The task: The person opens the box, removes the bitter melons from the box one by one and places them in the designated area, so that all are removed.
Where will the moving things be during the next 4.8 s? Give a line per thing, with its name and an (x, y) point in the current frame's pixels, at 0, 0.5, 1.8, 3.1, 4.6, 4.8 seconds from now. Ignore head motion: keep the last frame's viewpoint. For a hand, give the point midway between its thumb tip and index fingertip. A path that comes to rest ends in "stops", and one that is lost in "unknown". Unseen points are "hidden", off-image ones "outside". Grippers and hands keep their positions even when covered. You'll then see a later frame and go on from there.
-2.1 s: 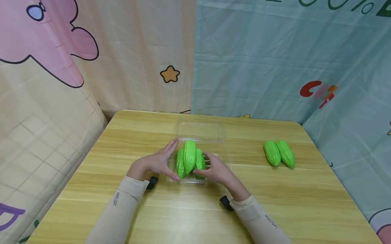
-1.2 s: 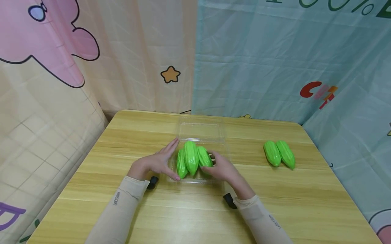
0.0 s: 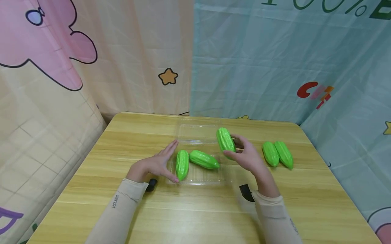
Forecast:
green toy bitter melon: (225, 141) (237, 139) (255, 148) (257, 150) (258, 153) (258, 153)
right hand: (226, 143) (238, 141) (257, 150) (257, 153) (241, 138) (235, 140)

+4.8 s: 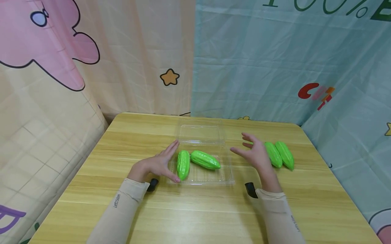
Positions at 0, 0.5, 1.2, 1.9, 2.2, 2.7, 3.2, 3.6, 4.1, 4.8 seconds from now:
green toy bitter melon: (205, 160) (205, 160) (205, 160) (205, 159) (205, 159) (204, 159) (201, 160) (205, 155) (216, 146) (242, 143)
right hand: (236, 141) (223, 145) (209, 152) (206, 156) (204, 159) (204, 163) (202, 164) (204, 159) (215, 149) (242, 143)

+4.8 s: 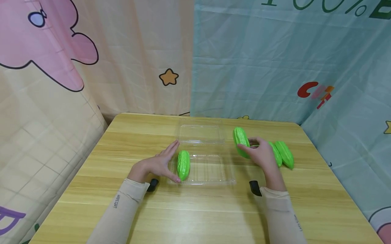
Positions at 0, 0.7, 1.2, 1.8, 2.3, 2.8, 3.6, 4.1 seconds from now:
green toy bitter melon: (242, 142) (245, 148) (246, 150) stops
right hand: (242, 143) (246, 149) (247, 150) (246, 148) (239, 139) (227, 143) (213, 150) (198, 159)

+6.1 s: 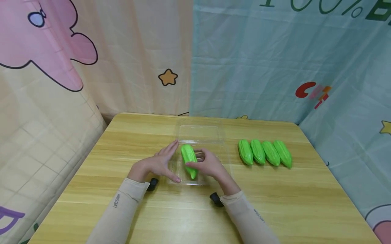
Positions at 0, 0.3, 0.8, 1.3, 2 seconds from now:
green toy bitter melon: (189, 161) (205, 157) (238, 151) (267, 146) (297, 147)
right hand: (188, 157) (204, 153) (239, 149) (269, 143) (301, 147)

